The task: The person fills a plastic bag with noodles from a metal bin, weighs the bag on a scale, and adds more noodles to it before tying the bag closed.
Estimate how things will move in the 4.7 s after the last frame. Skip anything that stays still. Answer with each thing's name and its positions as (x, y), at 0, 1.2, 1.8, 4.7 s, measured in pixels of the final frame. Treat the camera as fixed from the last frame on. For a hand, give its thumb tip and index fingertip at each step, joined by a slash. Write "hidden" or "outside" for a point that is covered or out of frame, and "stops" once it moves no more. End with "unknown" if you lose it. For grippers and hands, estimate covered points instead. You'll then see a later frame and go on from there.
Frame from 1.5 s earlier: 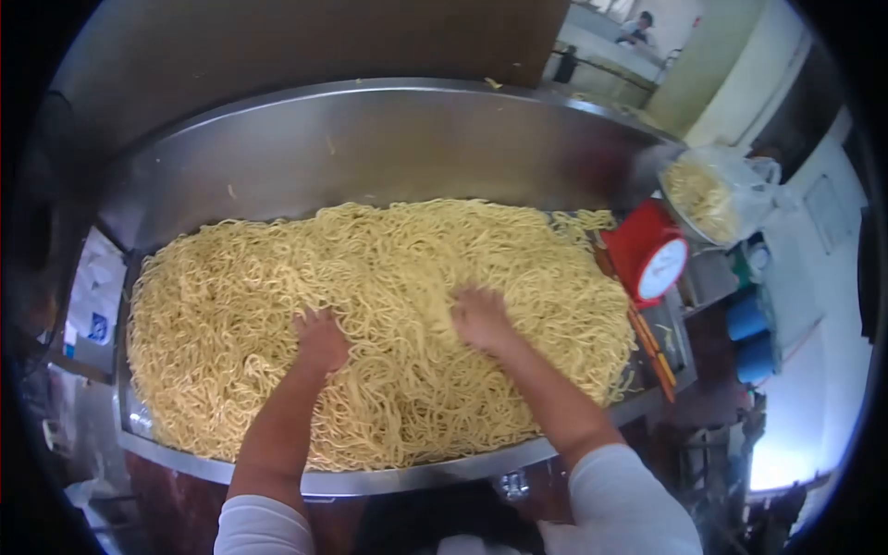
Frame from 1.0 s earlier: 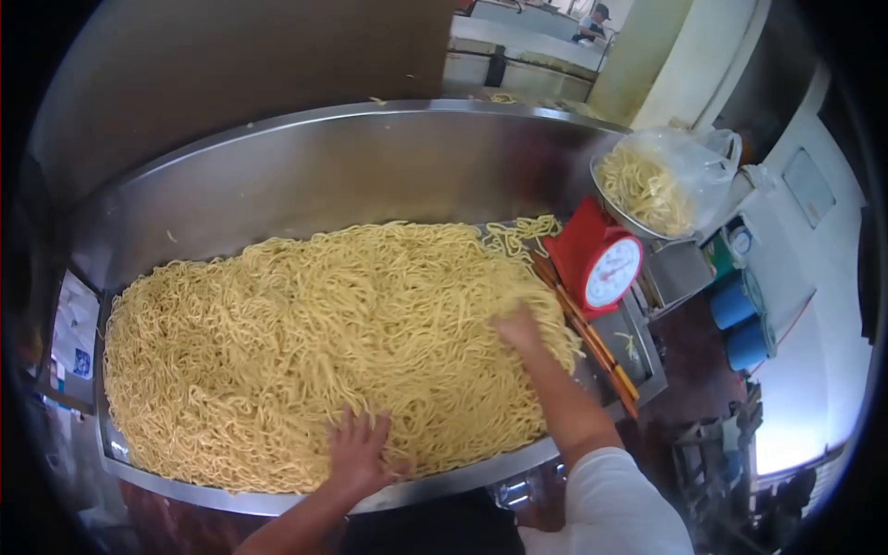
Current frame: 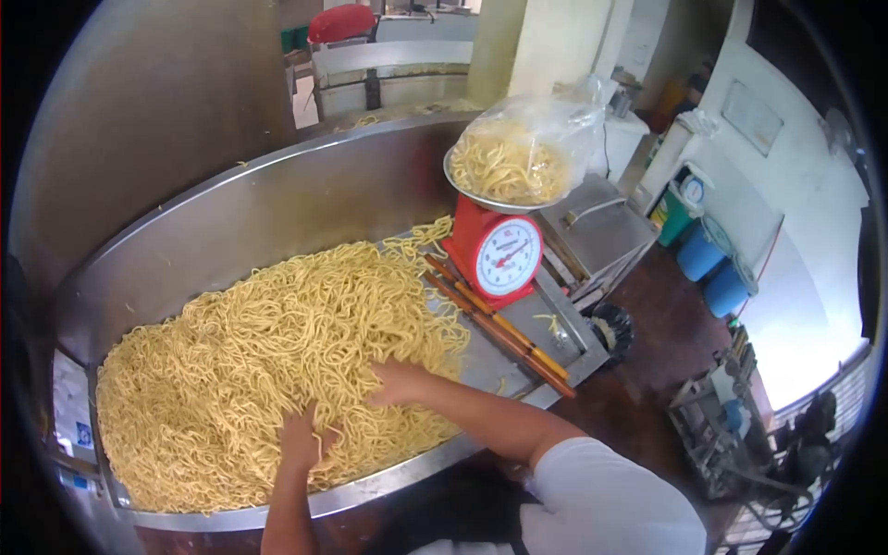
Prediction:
clear plastic bag of noodles: (524, 153) (535, 159) (492, 169) (513, 156)
left hand: (334, 434)/(311, 399) (568, 124)/(558, 100) (499, 94)/(510, 70) unknown
right hand: (375, 384)/(381, 358) (580, 49)/(575, 73) (524, 142)/(514, 136) (527, 103)/(536, 109)

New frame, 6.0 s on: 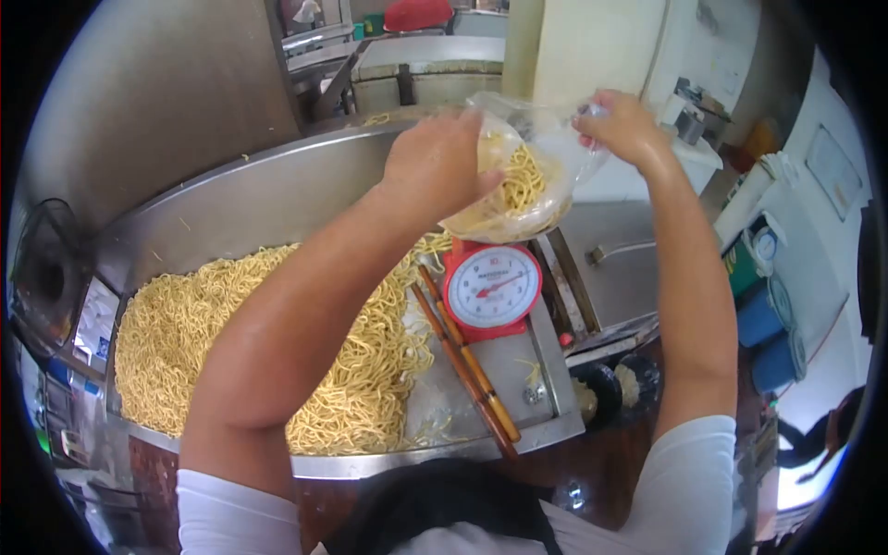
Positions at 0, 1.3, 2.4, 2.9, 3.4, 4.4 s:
clear plastic bag of noodles: (519, 178) (269, 322) (308, 446) (305, 435) (298, 432) (255, 439)
left hand: (487, 155)/(470, 127) (301, 330)/(207, 222) (286, 446)/(269, 429) (279, 430)/(274, 420) (277, 432)/(267, 423) (259, 428)/(235, 395)
right hand: (577, 125)/(587, 111) outside/(165, 8) (301, 432)/(297, 422) (294, 418)/(299, 413) (307, 426)/(307, 417) (268, 378)/(261, 393)

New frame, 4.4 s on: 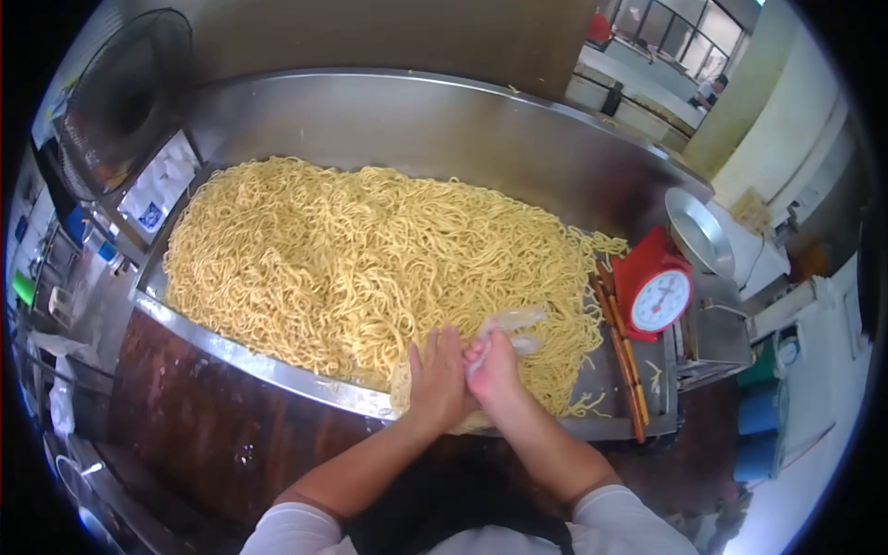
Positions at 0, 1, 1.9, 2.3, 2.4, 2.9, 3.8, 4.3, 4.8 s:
left hand: (474, 375)/(457, 331) (472, 378)/(468, 351) (475, 390)/(482, 373) (472, 380)/(472, 372) (473, 383)/(474, 375) (458, 385)/(447, 388) (451, 379)/(470, 362) (455, 379)/(449, 383) (469, 381)/(463, 392)
right hand: (491, 321)/(481, 335) (471, 373)/(449, 366) (483, 378)/(487, 379) (493, 369)/(472, 375) (486, 389)/(468, 377) (452, 418)/(453, 422) (463, 365)/(462, 347) (460, 383)/(465, 371) (466, 378)/(464, 382)

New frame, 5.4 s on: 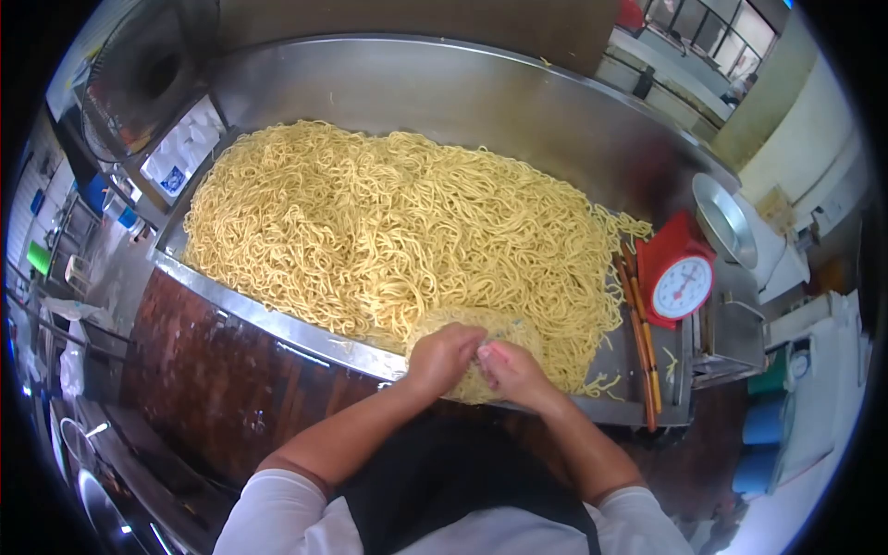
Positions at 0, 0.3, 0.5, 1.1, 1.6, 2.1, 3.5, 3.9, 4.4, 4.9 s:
left hand: (479, 342)/(475, 337) (480, 349)/(479, 334) (482, 346)/(484, 328) (490, 343)/(492, 325) (484, 338)/(488, 332) (471, 326)/(480, 322) (487, 345)/(495, 332) (484, 349)/(495, 328) (484, 345)/(488, 325) (483, 346)/(486, 333)
right hand: (483, 347)/(484, 362) (475, 340)/(474, 358) (476, 346)/(472, 361) (501, 334)/(505, 326) (505, 331)/(506, 334) (509, 326)/(510, 332) (501, 325)/(501, 334) (535, 306)/(534, 341) (499, 348)/(497, 359) (505, 359)/(505, 351)

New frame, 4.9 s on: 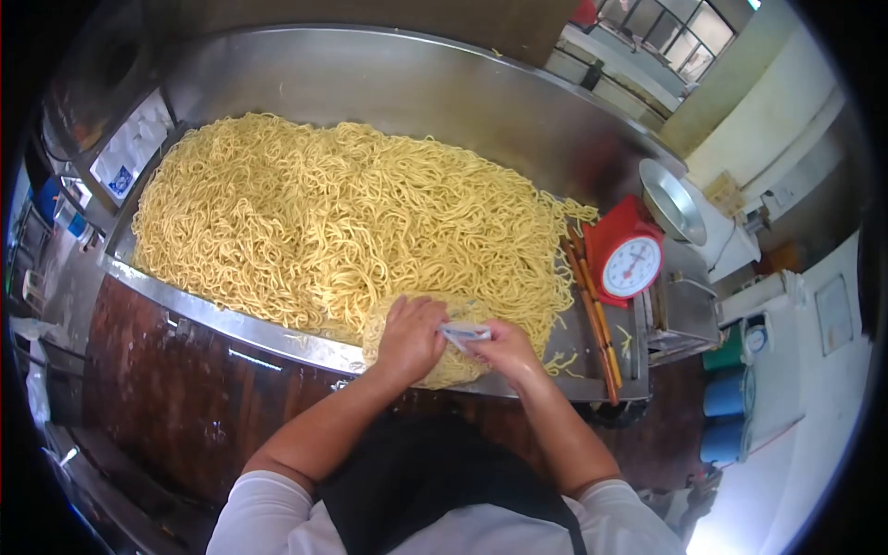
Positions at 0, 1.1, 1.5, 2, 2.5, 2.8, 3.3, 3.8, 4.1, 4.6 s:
left hand: (440, 330)/(442, 316) (440, 327)/(444, 314) (441, 328)/(445, 315) (446, 324)/(438, 314) (437, 331)/(419, 332) (434, 324)/(423, 316) (456, 322)/(437, 338) (434, 329)/(442, 317) (425, 323)/(437, 308) (434, 326)/(426, 327)
right hand: (463, 341)/(462, 334) (489, 296)/(482, 309) (474, 336)/(478, 339) (488, 337)/(494, 333) (442, 380)/(444, 373) (454, 332)/(453, 328) (421, 378)/(424, 374) (455, 315)/(455, 312) (441, 314)/(441, 314) (439, 330)/(439, 321)

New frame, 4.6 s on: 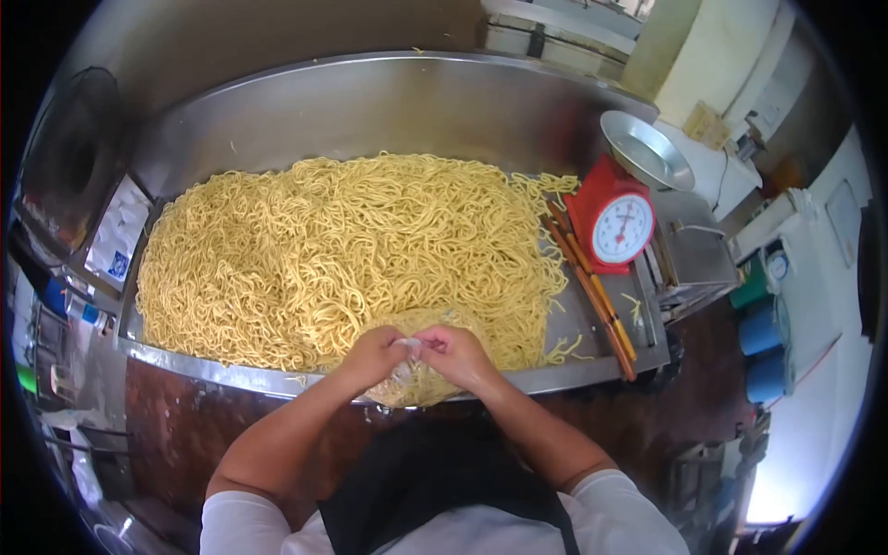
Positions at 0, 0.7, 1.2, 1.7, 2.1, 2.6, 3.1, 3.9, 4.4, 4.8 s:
left hand: (409, 344)/(404, 346) (408, 347)/(407, 353) (410, 347)/(404, 335) (416, 344)/(410, 327) (424, 340)/(415, 329) (410, 353)/(396, 339) (402, 343)/(413, 329) (403, 345)/(402, 345) (409, 338)/(408, 346) (413, 342)/(408, 333)
right hand: (415, 347)/(416, 337) (416, 349)/(417, 340) (420, 348)/(422, 349) (400, 358)/(410, 358) (422, 365)/(426, 367) (421, 388)/(428, 385) (420, 326)/(425, 334) (413, 346)/(415, 336) (415, 344)/(417, 335) (422, 339)/(431, 340)

